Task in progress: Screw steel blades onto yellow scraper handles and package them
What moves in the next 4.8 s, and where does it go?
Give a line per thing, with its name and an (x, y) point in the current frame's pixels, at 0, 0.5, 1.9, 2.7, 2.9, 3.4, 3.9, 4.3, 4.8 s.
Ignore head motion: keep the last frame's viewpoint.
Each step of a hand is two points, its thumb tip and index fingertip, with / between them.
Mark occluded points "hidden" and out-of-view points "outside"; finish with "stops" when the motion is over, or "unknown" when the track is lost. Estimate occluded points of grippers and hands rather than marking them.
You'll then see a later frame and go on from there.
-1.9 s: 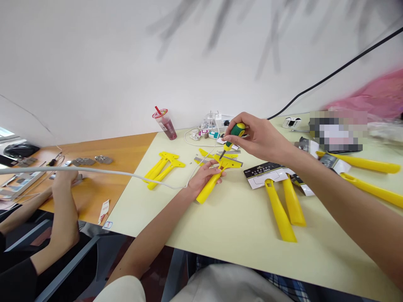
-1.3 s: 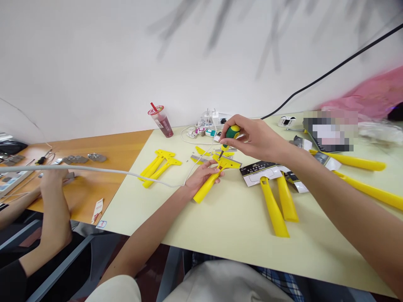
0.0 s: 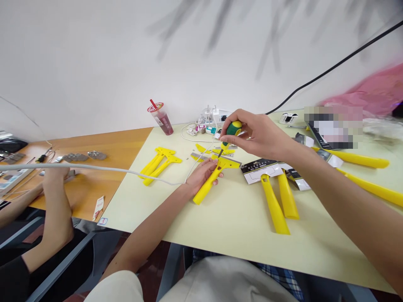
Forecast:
green and yellow screwdriver: (232, 132) (229, 133) (221, 141) (222, 144) (220, 144) (220, 143) (222, 145) (224, 143) (226, 140)
right hand: (219, 140)/(222, 134) (216, 145)/(219, 137) (220, 150)/(210, 142) (219, 150)/(213, 148) (219, 150)/(209, 145) (218, 149)/(211, 144) (214, 150)/(214, 145) (217, 148)/(216, 145) (217, 148)/(219, 141)

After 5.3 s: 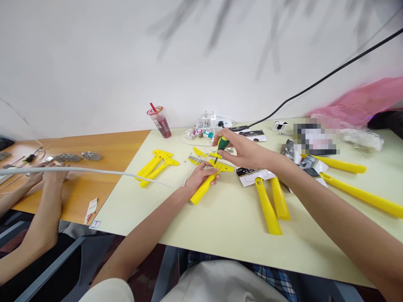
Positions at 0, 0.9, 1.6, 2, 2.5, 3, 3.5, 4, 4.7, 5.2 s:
green and yellow screwdriver: (222, 145) (222, 143) (222, 143) (229, 136) stops
left hand: (220, 170)/(210, 166) (222, 169)/(211, 166) (219, 167)/(210, 163) (217, 166)/(208, 163) (218, 167)/(209, 164) (217, 166)/(209, 163) stops
right hand: (216, 152)/(214, 145) (209, 154)/(226, 141) (217, 150)/(214, 145) (222, 142)/(224, 138) (222, 145)/(222, 141) (223, 141)/(225, 136) (220, 144)/(221, 140) (221, 146)/(221, 141) (219, 145)/(222, 140) (220, 145)/(225, 140)

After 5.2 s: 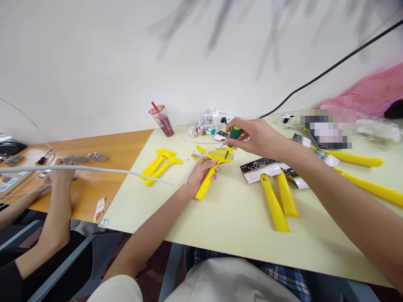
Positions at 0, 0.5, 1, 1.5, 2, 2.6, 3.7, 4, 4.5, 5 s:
green and yellow screwdriver: (234, 134) (231, 140) (233, 143) (230, 142) (233, 139) (232, 137) (227, 141) (233, 139) (228, 140) (227, 138)
right hand: (223, 142)/(228, 136) (223, 144)/(224, 143) (219, 146)/(224, 145) (219, 148)/(224, 144) (224, 145)/(226, 142) (227, 145)/(224, 140) (223, 148)/(219, 141) (220, 145)/(225, 137) (223, 147)/(215, 137) (220, 148)/(217, 135)

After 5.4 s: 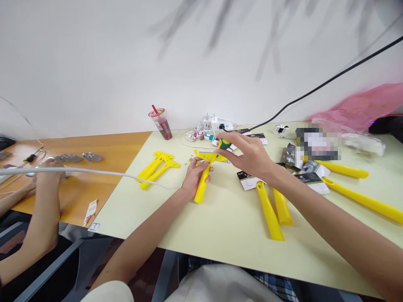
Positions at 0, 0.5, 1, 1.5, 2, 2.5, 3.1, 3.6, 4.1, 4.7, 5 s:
green and yellow screwdriver: (224, 145) (223, 158) (254, 144) (266, 129) (264, 132) (262, 135) (296, 111) (307, 111) (312, 112) (253, 146) (253, 142)
yellow scraper with blade: (203, 178) (203, 176) (198, 168) (220, 102) (200, 113) (206, 123) (217, 129) (222, 132) (225, 133) (215, 109) (214, 128)
black and white packaging card: (257, 138) (257, 138) (257, 138) (257, 138) (250, 140) (246, 141) (267, 146) (267, 146) (267, 146) (241, 149) (238, 143)
left hand: (212, 161)/(203, 161) (208, 157)/(201, 158) (204, 149)/(195, 153) (231, 82)/(210, 88) (215, 89)/(200, 91) (220, 97)/(206, 92) (235, 99)/(227, 104) (244, 108)/(235, 111) (252, 112)/(239, 113) (234, 94)/(222, 90) (233, 118)/(225, 114)
right hand: (217, 150)/(214, 138) (217, 160)/(214, 150) (237, 146)/(245, 118) (259, 130)/(262, 130) unknown

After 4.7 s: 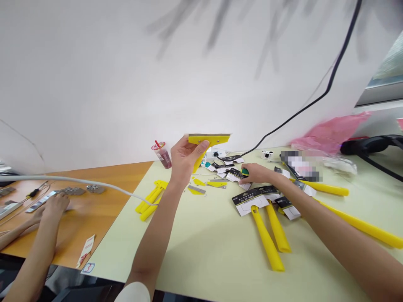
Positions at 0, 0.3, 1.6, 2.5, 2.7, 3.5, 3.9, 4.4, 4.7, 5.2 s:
green and yellow screwdriver: (245, 172) (243, 169) (242, 165) (260, 156) (261, 153) (240, 182) (245, 187) (241, 176) (233, 185) (228, 182)
yellow scraper with blade: (201, 151) (202, 162) (217, 151) (237, 190) (238, 201) (238, 230) (250, 237) stops
yellow scraper handle: (152, 206) (152, 206) (152, 206) (152, 206) (152, 206) (152, 206) (152, 206) (152, 206) (158, 204) (140, 260)
black and white packaging card: (235, 175) (230, 170) (223, 154) (231, 164) (229, 163) (229, 199) (238, 206) stops
left hand: (212, 143)/(206, 138) (216, 156)/(212, 151) (216, 146)/(206, 147) (237, 169)/(231, 158) (233, 166)/(228, 154) (230, 200)/(220, 190) (232, 210)/(226, 204) (174, 195)/(178, 191) (162, 204)/(167, 193) (161, 223)/(159, 229)
right hand: (240, 182)/(242, 173) (239, 175)/(238, 172) (252, 165)/(234, 160) (240, 162)/(249, 160) (239, 159)/(247, 156) (236, 194)/(242, 190) (246, 204)/(245, 194) (233, 182)/(239, 182) (226, 192)/(229, 188) (224, 187)/(226, 184)

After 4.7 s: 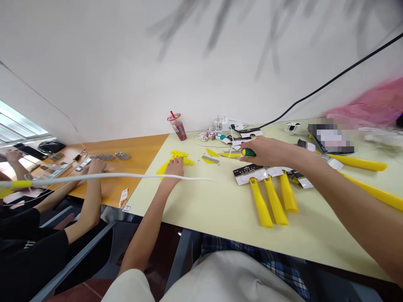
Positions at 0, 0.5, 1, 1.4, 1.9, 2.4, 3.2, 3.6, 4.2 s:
green and yellow screwdriver: (249, 153) (243, 152) (237, 149) (247, 144) (250, 149) (247, 158) (247, 155) (246, 151) (246, 144)
yellow scraper handle: (176, 166) (159, 200) (217, 195) (224, 168) (224, 166) (225, 171) (221, 173) (220, 171) (222, 168)
yellow blade clamp plate: (230, 155) (230, 155) (231, 154) (239, 144) (232, 155) (234, 164) (234, 167) (232, 166) (232, 164)
left hand: (179, 169)/(182, 160) (179, 180)/(178, 186) (238, 175)/(239, 177) (235, 168)/(239, 166) (234, 168)/(240, 168) (236, 169)/(241, 171) (235, 168)/(239, 177) (234, 168)/(237, 175) (233, 165)/(238, 174)
right hand: (240, 158)/(244, 156) (238, 157)/(241, 154) (233, 156)/(235, 154) (234, 149)/(233, 145) (232, 157)/(246, 160) (234, 165)/(242, 168) (235, 160)/(241, 163) (239, 155)/(243, 154) (232, 151)/(238, 152)

